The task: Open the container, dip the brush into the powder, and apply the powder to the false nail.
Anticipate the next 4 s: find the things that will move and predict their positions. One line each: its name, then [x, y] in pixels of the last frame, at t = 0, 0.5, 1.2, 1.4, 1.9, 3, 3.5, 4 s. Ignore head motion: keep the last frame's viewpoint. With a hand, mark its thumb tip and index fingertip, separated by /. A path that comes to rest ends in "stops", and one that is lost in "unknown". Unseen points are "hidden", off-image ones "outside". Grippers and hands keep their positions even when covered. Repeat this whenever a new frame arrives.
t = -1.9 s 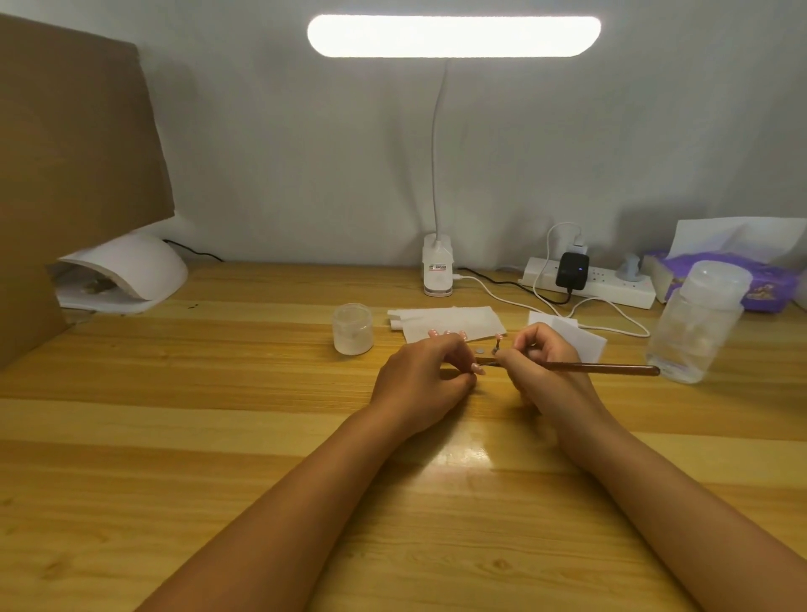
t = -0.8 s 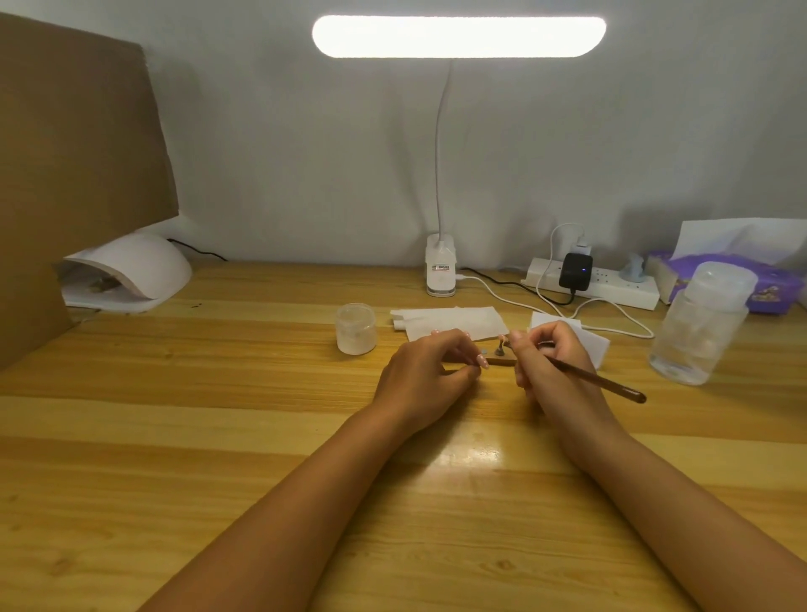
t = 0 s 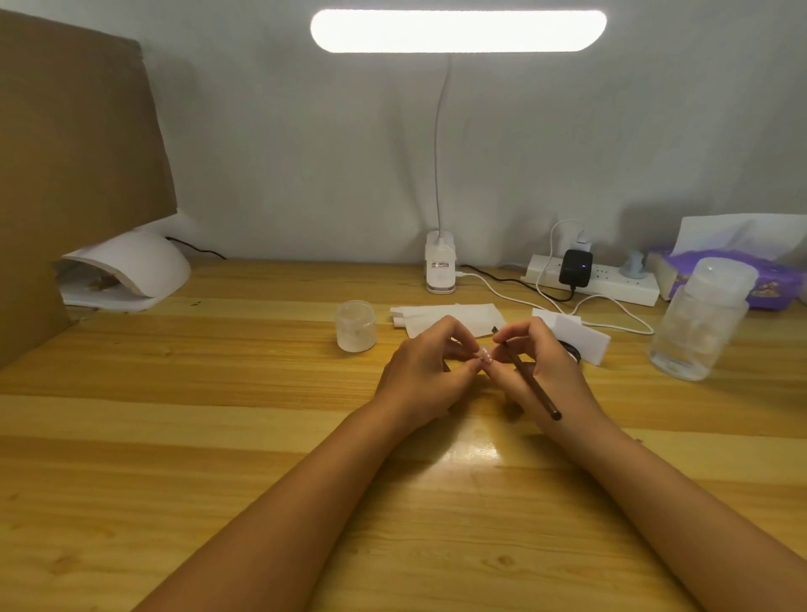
rose-gold nail brush: [526, 374] [516, 380] [530, 374] [530, 372] [519, 379] [530, 375] [519, 398] [517, 396]
single pink false nail on a metal stand: [484, 357] [483, 355] [502, 341] [504, 340] [500, 350] hidden hidden hidden
left hand: [484, 362]/[478, 350] [480, 361]/[472, 346] [446, 350]/[426, 318] [449, 354]/[435, 328] [449, 363]/[454, 334] [450, 361]/[452, 331] [448, 363]/[459, 348] [450, 362]/[460, 348]
right hand: [479, 357]/[494, 337] [477, 362]/[494, 334] [488, 350]/[511, 323] [493, 348]/[516, 322] [493, 358]/[501, 328] [493, 335]/[498, 320] [479, 376]/[488, 365] [476, 376]/[486, 367]

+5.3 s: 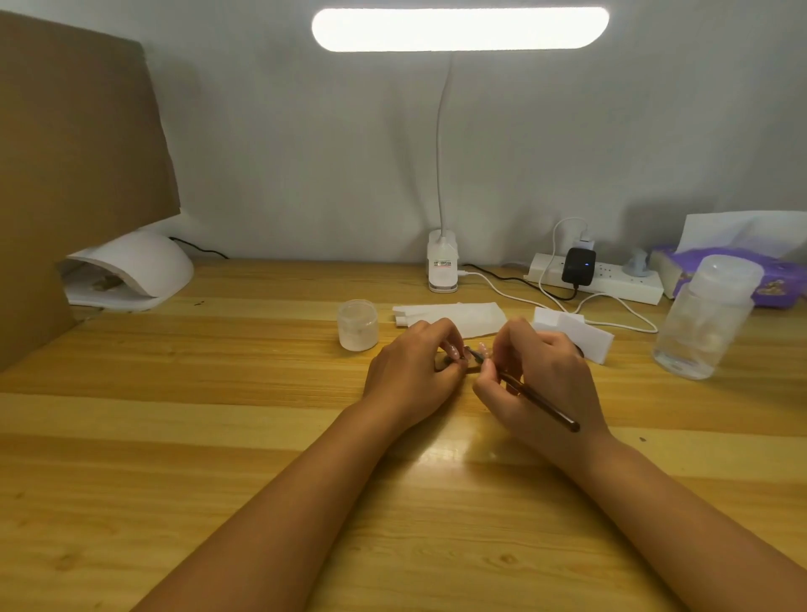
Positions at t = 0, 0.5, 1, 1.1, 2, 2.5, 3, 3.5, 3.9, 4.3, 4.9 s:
rose-gold nail brush: [522, 389] [521, 397] [522, 392] [521, 393] [508, 378] [502, 389] [521, 394] [547, 349] [536, 348] stops
left hand: [467, 357]/[464, 348] [467, 357]/[464, 347] [467, 356]/[466, 349] [466, 355]/[465, 347] [455, 356]/[452, 346] [453, 357]/[450, 345] [455, 356]/[452, 347] [457, 361]/[452, 346] [453, 358]/[452, 340] [452, 357]/[452, 336] [449, 352]/[446, 329]
right hand: [481, 367]/[493, 359] [480, 377]/[491, 367] [484, 368]/[496, 361] [482, 370]/[494, 363] [477, 365]/[481, 346] [468, 380]/[472, 364] [482, 377]/[487, 367] [526, 346]/[526, 317] [508, 354]/[520, 321] stops

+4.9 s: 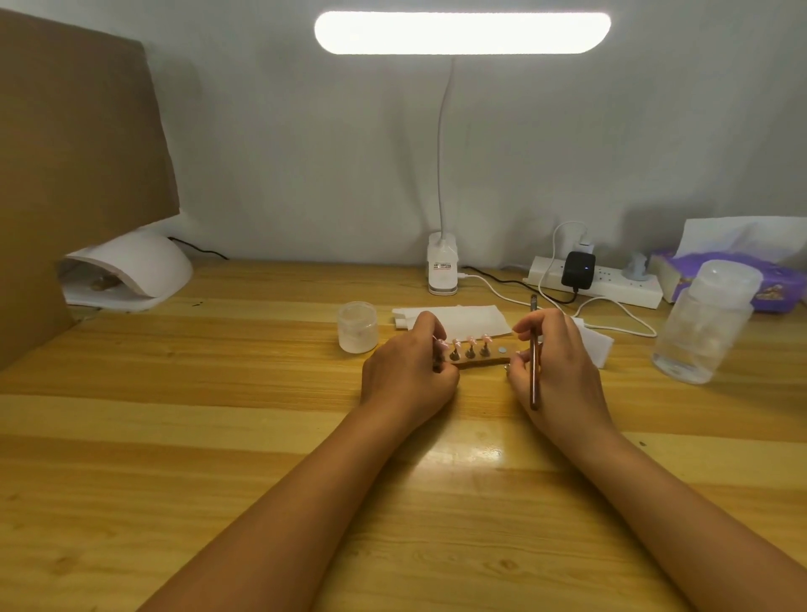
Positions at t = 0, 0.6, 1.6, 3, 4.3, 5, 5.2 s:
rose-gold nail brush: [533, 352] [506, 363] [537, 348] [509, 362] [553, 346] [579, 343] [583, 344]
small translucent jar: [357, 328] [357, 328] [399, 316] [460, 349] [419, 323] [377, 326] [372, 329]
single pink false nail on a metal stand: [508, 368] [487, 373] stops
left hand: [449, 355]/[446, 332] [442, 344]/[428, 310] [425, 324]/[376, 287] [483, 362]/[449, 313] [450, 331]/[398, 302] [399, 332]/[350, 289] [452, 342]/[443, 328]
right hand: [512, 355]/[518, 325] [482, 375]/[485, 335] [506, 330]/[494, 310] [480, 354]/[478, 351] [509, 328]/[500, 322] [524, 331]/[532, 342] [529, 331]/[534, 338]

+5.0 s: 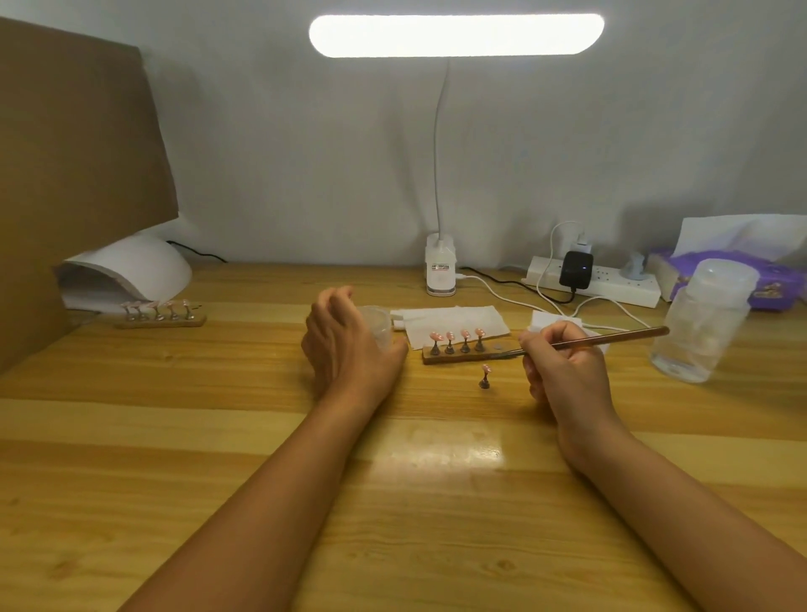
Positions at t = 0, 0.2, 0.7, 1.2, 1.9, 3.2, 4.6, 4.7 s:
rose-gold nail brush: [576, 343] [580, 344] [583, 342] [576, 352] [562, 363] [573, 359] [563, 367] [562, 367]
left hand: [397, 333]/[348, 291] [449, 343]/[441, 329] [488, 376]/[484, 371] [478, 373]/[478, 365] stops
right hand: [521, 332]/[529, 343] [527, 332]/[531, 338] [534, 317]/[528, 329] [512, 334]/[518, 348] [492, 347]/[503, 360] [504, 348]/[514, 357] [494, 344]/[504, 359] [494, 348]/[504, 362]

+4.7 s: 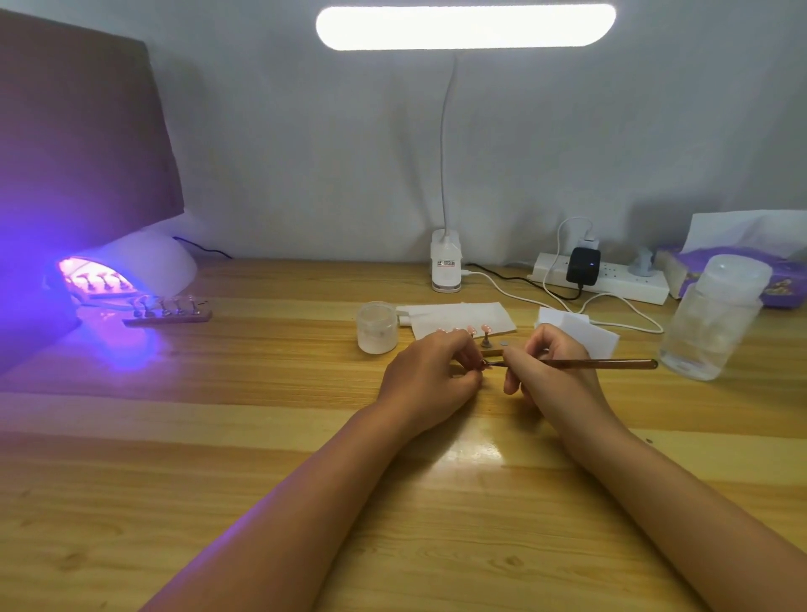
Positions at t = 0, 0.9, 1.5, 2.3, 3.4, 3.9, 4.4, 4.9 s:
right hand: [502, 345]/[512, 358] [503, 336]/[520, 340] [505, 334]/[518, 346] [501, 349]/[509, 360] [506, 356]/[517, 361] [521, 314]/[517, 342] [516, 325]/[513, 333] [502, 337]/[508, 352]

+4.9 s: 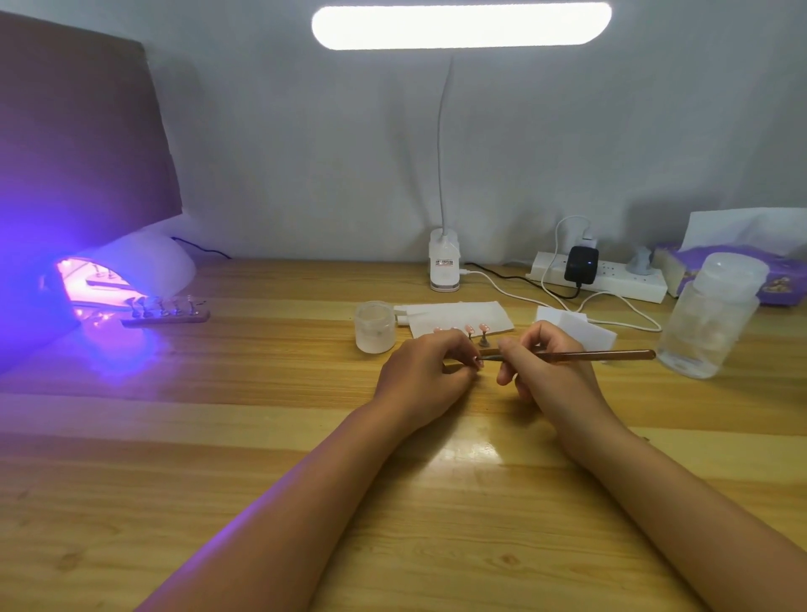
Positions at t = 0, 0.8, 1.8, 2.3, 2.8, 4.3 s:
right hand: [499, 336]/[505, 351] [506, 333]/[515, 347] [507, 340]/[515, 351] [508, 318]/[502, 339] [509, 336]/[514, 351] [505, 335]/[514, 350]

